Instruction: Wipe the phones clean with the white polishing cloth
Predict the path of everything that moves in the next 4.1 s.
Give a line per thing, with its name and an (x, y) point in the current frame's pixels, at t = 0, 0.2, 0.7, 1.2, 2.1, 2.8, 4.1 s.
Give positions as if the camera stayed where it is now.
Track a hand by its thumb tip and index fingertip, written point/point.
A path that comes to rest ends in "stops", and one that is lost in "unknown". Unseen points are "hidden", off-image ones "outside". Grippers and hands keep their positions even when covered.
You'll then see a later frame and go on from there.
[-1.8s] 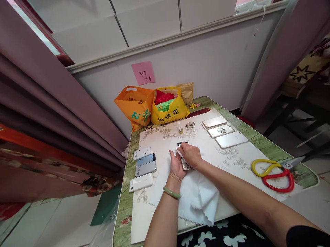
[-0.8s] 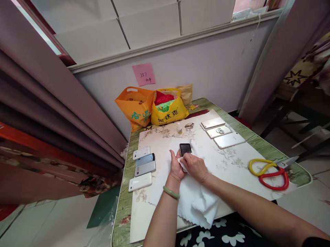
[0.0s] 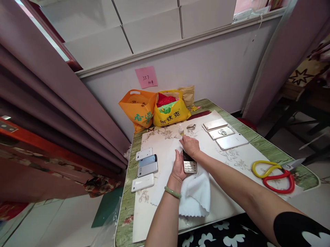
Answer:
white polishing cloth: (196, 189) (197, 188) (198, 191) (200, 193) stops
right hand: (181, 140)/(184, 140) (184, 138)/(187, 140) (183, 143)/(185, 144) (182, 150)/(184, 150) (183, 153)/(187, 155) (187, 152)/(191, 155) (189, 151)/(185, 148)

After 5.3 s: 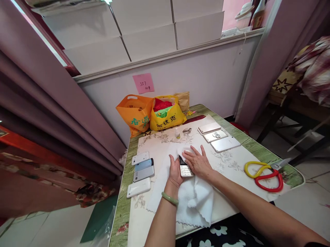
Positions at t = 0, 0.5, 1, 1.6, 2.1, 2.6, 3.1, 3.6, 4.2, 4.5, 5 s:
white polishing cloth: (197, 193) (196, 193) (196, 194) (196, 194) (195, 195) (197, 198) (196, 200) (195, 192) stops
left hand: (173, 154)/(186, 151) (173, 154)/(187, 153) (172, 154)/(185, 152) (179, 156)/(183, 156) (178, 155)/(185, 154) (180, 156)/(186, 154) (174, 154)/(189, 156) stops
right hand: (186, 161)/(182, 155) (187, 158)/(182, 154) (187, 162)/(183, 157) (187, 167)/(182, 164) (180, 168)/(178, 156) (181, 171)/(180, 156) (180, 182)/(177, 162) (181, 168)/(180, 152) (181, 166)/(181, 151) (182, 167)/(181, 153) (183, 172)/(182, 155)

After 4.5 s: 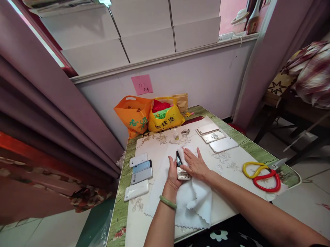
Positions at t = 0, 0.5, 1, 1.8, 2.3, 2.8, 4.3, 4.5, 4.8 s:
white polishing cloth: (195, 194) (196, 195) (196, 197) (196, 200) (198, 194) (212, 192) (201, 198) (201, 203) (202, 200)
right hand: (180, 169)/(180, 154) (182, 174)/(181, 156) (183, 176)/(182, 158) (189, 181)/(188, 166) (201, 159)/(204, 163) (211, 151)/(211, 143) (177, 176)/(178, 157) (177, 176)/(177, 157) (178, 173)/(178, 156)

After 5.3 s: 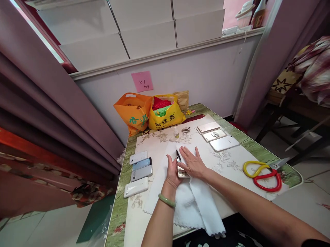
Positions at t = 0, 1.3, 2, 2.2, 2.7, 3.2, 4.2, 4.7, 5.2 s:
white polishing cloth: (200, 195) (202, 201) (201, 205) (201, 201) (199, 194) (201, 201) stops
left hand: (170, 155)/(182, 152) (169, 156)/(183, 154) (169, 157)/(186, 159) (170, 157)/(184, 156) (171, 155)/(183, 152) stops
right hand: (177, 168)/(177, 152) (180, 180)/(178, 158) (180, 195)/(176, 167) (178, 184)/(176, 163) (177, 164)/(179, 149) (176, 185)/(176, 161) (181, 188)/(180, 162) (184, 156)/(180, 151) (180, 165)/(178, 153)

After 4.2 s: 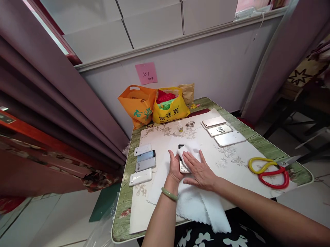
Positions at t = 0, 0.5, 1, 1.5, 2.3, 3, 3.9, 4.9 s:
white polishing cloth: (203, 194) (203, 193) (202, 194) (200, 190) (203, 193) (203, 197) (202, 190) (207, 180)
left hand: (172, 150)/(186, 149) (172, 150)/(186, 148) (171, 149)/(186, 148) (171, 148)/(186, 147) (172, 149)/(185, 147) (170, 150)/(183, 149) (172, 150)/(182, 146) (180, 152)/(179, 151)
right hand: (183, 180)/(182, 155) (187, 149)/(183, 144) (182, 158)/(180, 147) (182, 160)/(176, 151) (182, 161)/(178, 149) (180, 183)/(178, 160) (177, 159)/(178, 145) (201, 136)/(196, 143)

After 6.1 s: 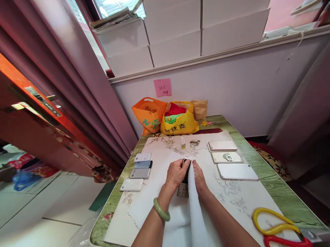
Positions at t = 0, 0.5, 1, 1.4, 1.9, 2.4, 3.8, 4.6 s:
black and silver keypad phone: (184, 178) (181, 168) (185, 175) (178, 179) (171, 180) (173, 167) (178, 179) (179, 184)
white polishing cloth: (193, 209) (190, 208) (192, 211) (190, 214) (190, 214) (191, 213) (192, 214) (192, 218)
left hand: (189, 161)/(186, 170) (178, 154)/(180, 162) (189, 179)/(185, 180) (179, 183)/(182, 173) (170, 175)/(170, 168) (179, 169)/(176, 166) (182, 176)/(185, 166) (181, 178)/(178, 163)
right hand: (193, 161)/(187, 165) (186, 166)/(184, 171) (196, 163)/(192, 169) (192, 164)/(189, 171) (185, 167)/(185, 174) (187, 166)/(186, 172) (189, 164)/(187, 169) (186, 165)/(186, 167)

